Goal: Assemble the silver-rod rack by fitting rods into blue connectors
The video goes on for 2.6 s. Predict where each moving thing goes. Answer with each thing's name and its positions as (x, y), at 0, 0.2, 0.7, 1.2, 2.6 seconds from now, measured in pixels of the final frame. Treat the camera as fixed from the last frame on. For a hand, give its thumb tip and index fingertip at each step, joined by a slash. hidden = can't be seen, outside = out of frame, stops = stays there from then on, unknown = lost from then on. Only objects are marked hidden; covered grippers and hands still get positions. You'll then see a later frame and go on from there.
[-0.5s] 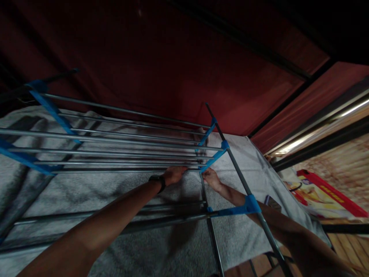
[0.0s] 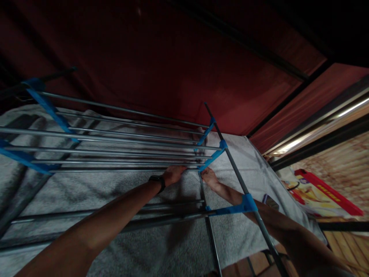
silver-rod rack with blue connectors: (135, 159) (136, 158) (127, 158) (131, 155) (129, 155)
left hand: (182, 174)/(188, 172) (183, 174)/(188, 172) (188, 177)/(191, 182) (184, 127)/(188, 127) (186, 124)/(187, 128)

